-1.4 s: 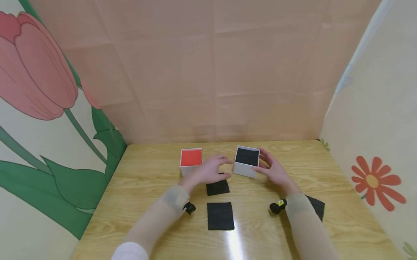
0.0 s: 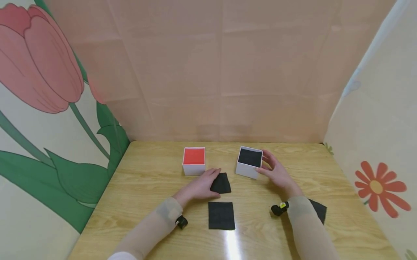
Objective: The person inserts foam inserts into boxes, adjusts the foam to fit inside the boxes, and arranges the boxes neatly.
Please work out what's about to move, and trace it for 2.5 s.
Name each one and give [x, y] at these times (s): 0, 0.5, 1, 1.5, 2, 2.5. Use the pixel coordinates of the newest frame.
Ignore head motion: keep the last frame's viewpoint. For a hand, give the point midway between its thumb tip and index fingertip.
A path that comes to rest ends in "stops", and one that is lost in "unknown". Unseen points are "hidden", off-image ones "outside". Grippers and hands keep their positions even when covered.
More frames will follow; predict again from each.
black foam square: [222, 183] [222, 184] [225, 187] [224, 185] [233, 167] [247, 157]
left hand: [229, 182] [229, 183] [231, 186] [230, 182] [240, 167] [254, 157]

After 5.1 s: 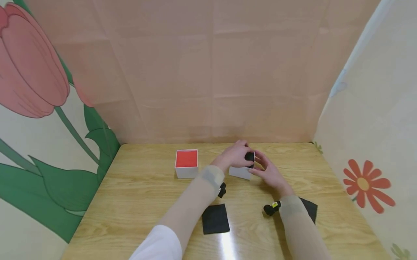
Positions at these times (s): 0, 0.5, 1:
left hand: [261, 158] [260, 159] [244, 154]

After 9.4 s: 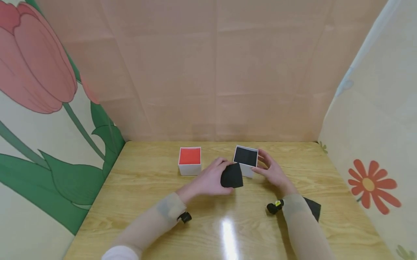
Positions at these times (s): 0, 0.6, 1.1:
black foam square: [232, 176] [239, 161] [246, 155]
left hand: [241, 177] [248, 162] [253, 154]

